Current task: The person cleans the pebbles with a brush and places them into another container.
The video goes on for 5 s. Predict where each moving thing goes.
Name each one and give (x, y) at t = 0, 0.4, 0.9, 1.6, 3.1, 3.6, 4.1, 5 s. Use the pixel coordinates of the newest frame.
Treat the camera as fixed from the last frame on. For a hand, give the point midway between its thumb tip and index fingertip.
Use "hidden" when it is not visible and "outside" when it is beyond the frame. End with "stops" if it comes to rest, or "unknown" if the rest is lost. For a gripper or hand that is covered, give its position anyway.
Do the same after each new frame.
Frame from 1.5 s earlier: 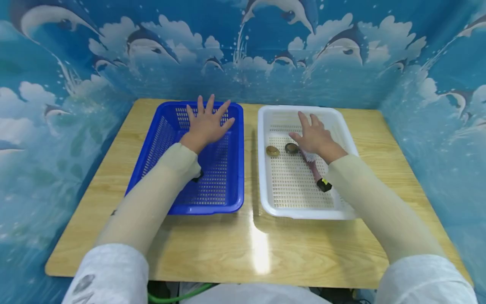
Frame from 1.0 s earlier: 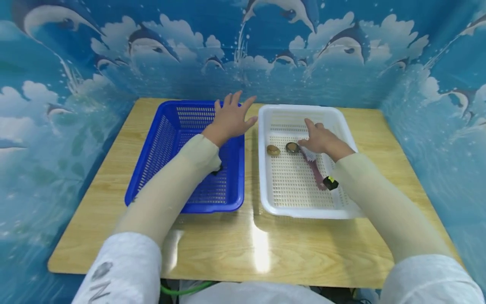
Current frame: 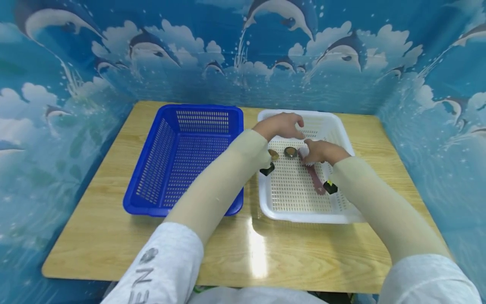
tan pebble: (273, 155) hidden hidden hidden hidden (292, 150) (301, 133) (296, 137)
pink scrub brush: (312, 171) (312, 171) (312, 170) (313, 160) (312, 145) (311, 141) (319, 140) (319, 133)
left hand: (303, 132) (291, 145) (284, 152) (288, 152) (299, 150) (293, 143) (303, 131) (295, 132)
right hand: (303, 150) (304, 152) (308, 157) (314, 153) (310, 140) (311, 137) (315, 136) (316, 130)

